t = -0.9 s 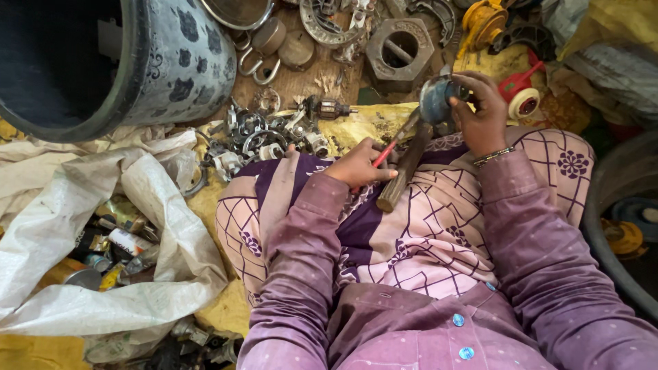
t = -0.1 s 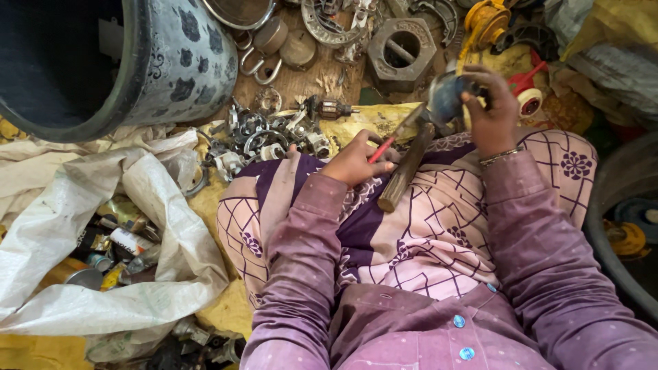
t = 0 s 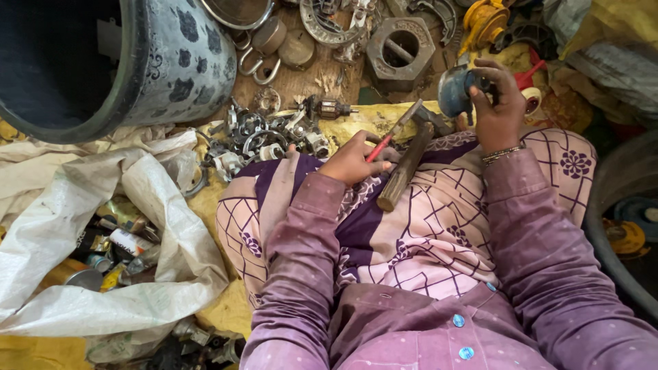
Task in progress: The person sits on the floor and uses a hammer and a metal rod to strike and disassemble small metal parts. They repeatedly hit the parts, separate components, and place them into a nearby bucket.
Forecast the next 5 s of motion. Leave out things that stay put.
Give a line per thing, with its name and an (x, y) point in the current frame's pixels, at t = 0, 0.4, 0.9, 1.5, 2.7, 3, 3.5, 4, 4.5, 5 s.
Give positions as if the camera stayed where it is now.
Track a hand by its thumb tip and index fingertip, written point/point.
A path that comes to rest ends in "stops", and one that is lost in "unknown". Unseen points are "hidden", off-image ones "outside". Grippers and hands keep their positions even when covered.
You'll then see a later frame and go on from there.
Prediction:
blue metal regulator part: (460, 91) (437, 105) (440, 85) outside (392, 83) (395, 79) stops
red-handled pliers: (391, 137) (398, 146) (391, 131) (284, 51) (361, 109) (361, 103) stops
wooden-handled hammer: (409, 161) (409, 161) (409, 161) (411, 155) (435, 144) (453, 148) (458, 55) (452, 28) (424, 77) (590, 19)
left hand: (391, 169)/(379, 144) (393, 172)/(379, 162) (386, 149)/(361, 136) (302, 87)/(276, 83) (348, 127)/(332, 117) (347, 121)/(333, 111) (338, 117)/(327, 109) (348, 112)/(333, 106) (355, 115)/(333, 104) (350, 118)/(334, 108)
right hand: (469, 92)/(473, 72) (448, 105)/(454, 84) (454, 97)/(470, 65) (433, 114)/(434, 105) (434, 127)/(424, 134) (438, 137)/(439, 136) (442, 102)/(466, 64) (443, 79)/(458, 43) (423, 105)/(434, 102) (568, 29)/(575, 5)

